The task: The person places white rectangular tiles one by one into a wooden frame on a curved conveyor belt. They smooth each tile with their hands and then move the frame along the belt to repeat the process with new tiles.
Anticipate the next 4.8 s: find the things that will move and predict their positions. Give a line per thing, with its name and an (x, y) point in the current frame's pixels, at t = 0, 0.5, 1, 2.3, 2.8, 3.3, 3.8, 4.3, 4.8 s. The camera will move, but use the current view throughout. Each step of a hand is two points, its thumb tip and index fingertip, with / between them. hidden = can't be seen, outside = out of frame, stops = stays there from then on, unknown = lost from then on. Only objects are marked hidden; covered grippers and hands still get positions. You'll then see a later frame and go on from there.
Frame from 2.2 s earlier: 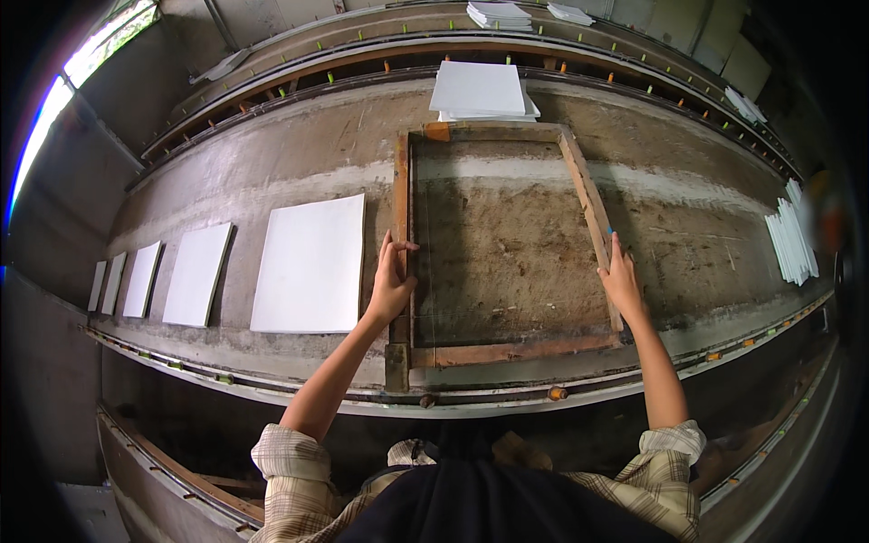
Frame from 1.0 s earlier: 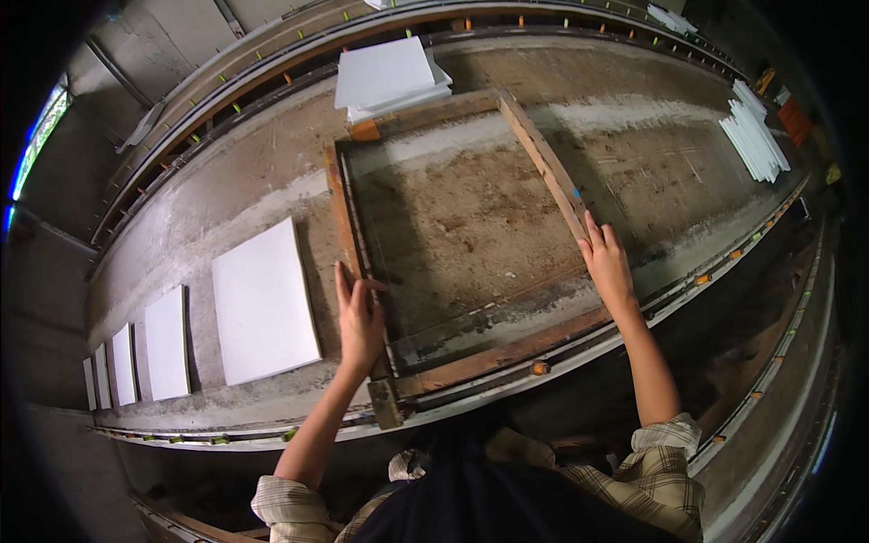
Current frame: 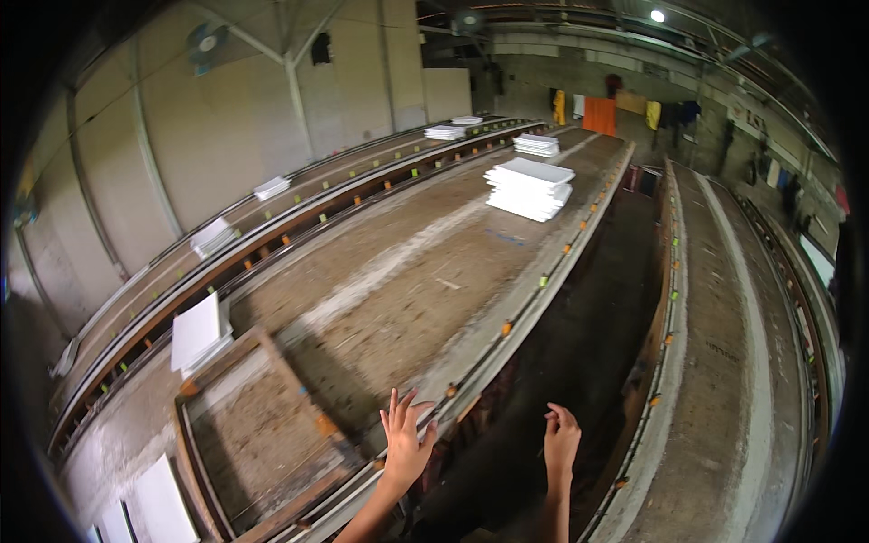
white rectangular tile: (535, 171) (535, 171) (535, 171) (531, 172) (490, 222) (410, 294) (350, 340) (254, 421) (257, 447)
left hand: (432, 425)/(428, 407) (482, 352)/(472, 332) (520, 320)/(512, 310) (541, 189)/(535, 193) (502, 259)/(472, 247) (416, 337)/(381, 327) (354, 382)/(323, 376) (223, 487)/(215, 478) (233, 491)/(228, 490)
right hand: (554, 414)/(551, 404) (553, 335)/(549, 324) (544, 299)/(534, 290) (565, 192)/(563, 179) (538, 232)/(518, 216) (457, 294)/(438, 290) (378, 323)/(367, 319) (270, 401)/(268, 371) (273, 432)/(273, 400)

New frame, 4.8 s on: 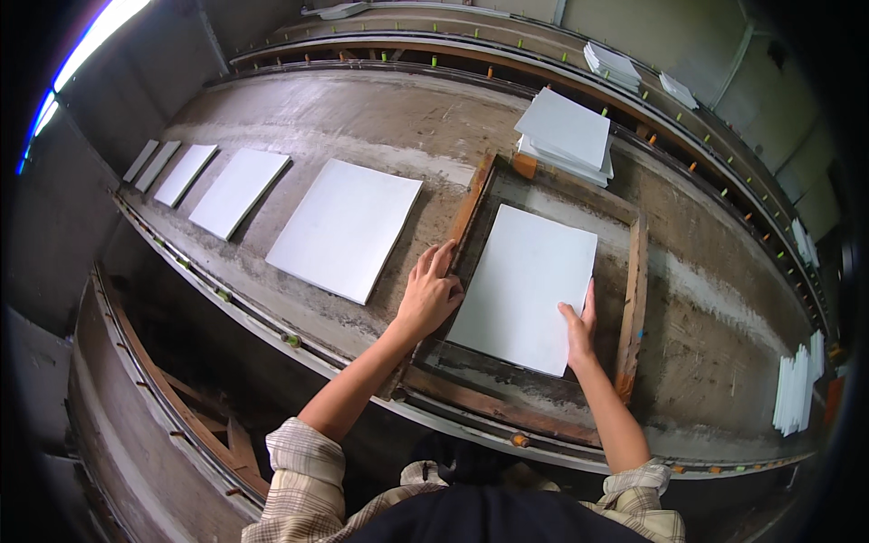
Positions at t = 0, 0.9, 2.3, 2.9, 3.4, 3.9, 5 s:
left hand: (460, 298)/(454, 291) (455, 302)/(453, 298) (505, 327)/(502, 257) (529, 271)/(518, 211) (489, 363)/(490, 293) (535, 289)/(518, 232) (445, 288)/(463, 249)
right hand: (562, 304)/(588, 279) (545, 303)/(582, 280) (521, 304)/(528, 271) (565, 243)/(587, 233) (525, 361)/(559, 326) (541, 270)/(554, 242) (617, 358)/(639, 325)

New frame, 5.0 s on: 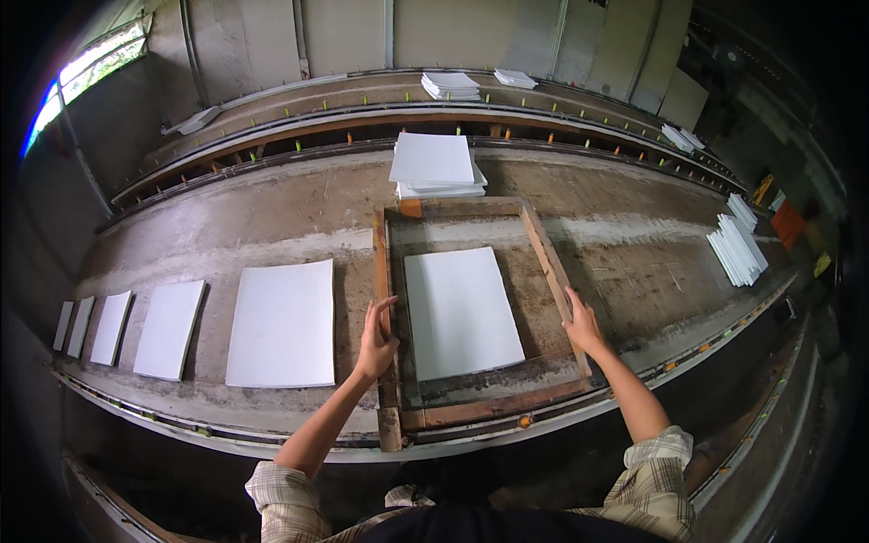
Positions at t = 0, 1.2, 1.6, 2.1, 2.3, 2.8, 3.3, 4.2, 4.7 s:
wooden frame: (475, 310) (601, 282) (604, 288) (613, 295) stops
left hand: (393, 340)/(392, 300) (542, 309)/(547, 291) (548, 319)/(556, 307) (561, 324)/(562, 308) (599, 332)/(594, 311) (716, 339)/(720, 328) (737, 310)/(737, 302) (748, 271)/(743, 273) (751, 272)/(747, 266)
right hand: (564, 323)/(567, 287) (642, 288)/(650, 268) (649, 303)/(656, 280) (655, 304)/(663, 281) (677, 307)/(679, 291) (737, 355)/(738, 348) (753, 336)/(752, 331) (756, 265)/(755, 262) (764, 267)/(766, 260)

